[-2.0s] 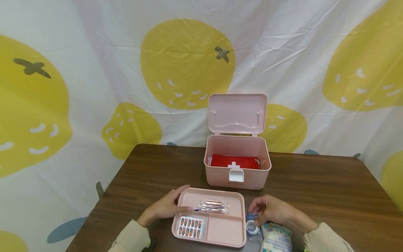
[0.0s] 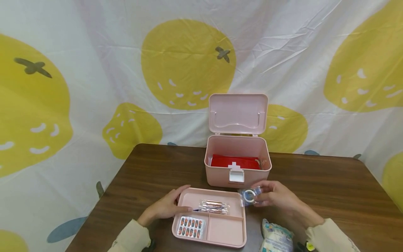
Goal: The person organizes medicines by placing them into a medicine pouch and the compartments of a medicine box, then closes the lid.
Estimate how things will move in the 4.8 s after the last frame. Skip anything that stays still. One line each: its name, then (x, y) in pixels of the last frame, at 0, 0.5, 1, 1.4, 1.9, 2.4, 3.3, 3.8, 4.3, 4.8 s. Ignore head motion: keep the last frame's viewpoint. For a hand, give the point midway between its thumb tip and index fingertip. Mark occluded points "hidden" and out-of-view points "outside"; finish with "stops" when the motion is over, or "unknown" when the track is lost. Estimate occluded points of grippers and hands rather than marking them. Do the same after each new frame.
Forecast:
tape roll in clear wrapper: (249, 196) (233, 201) (224, 201) stops
right hand: (251, 189) (238, 193) (230, 195) (228, 196) (229, 195) (233, 192) (253, 192) (268, 202) (273, 220) (273, 224)

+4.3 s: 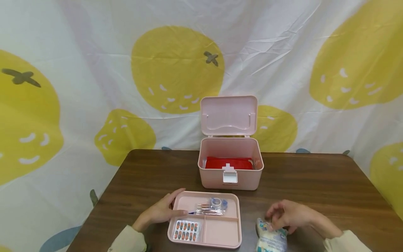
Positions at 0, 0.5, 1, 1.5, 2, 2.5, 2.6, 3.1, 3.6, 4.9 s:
white and teal bandage packet: (272, 237) (272, 237) (271, 237) (270, 230) (262, 211) (248, 209) (243, 208) (224, 213) (221, 219) (220, 227)
right hand: (267, 218) (267, 222) (269, 225) (268, 217) (261, 197) (248, 195) (245, 195) (231, 201) (228, 208) (225, 207)

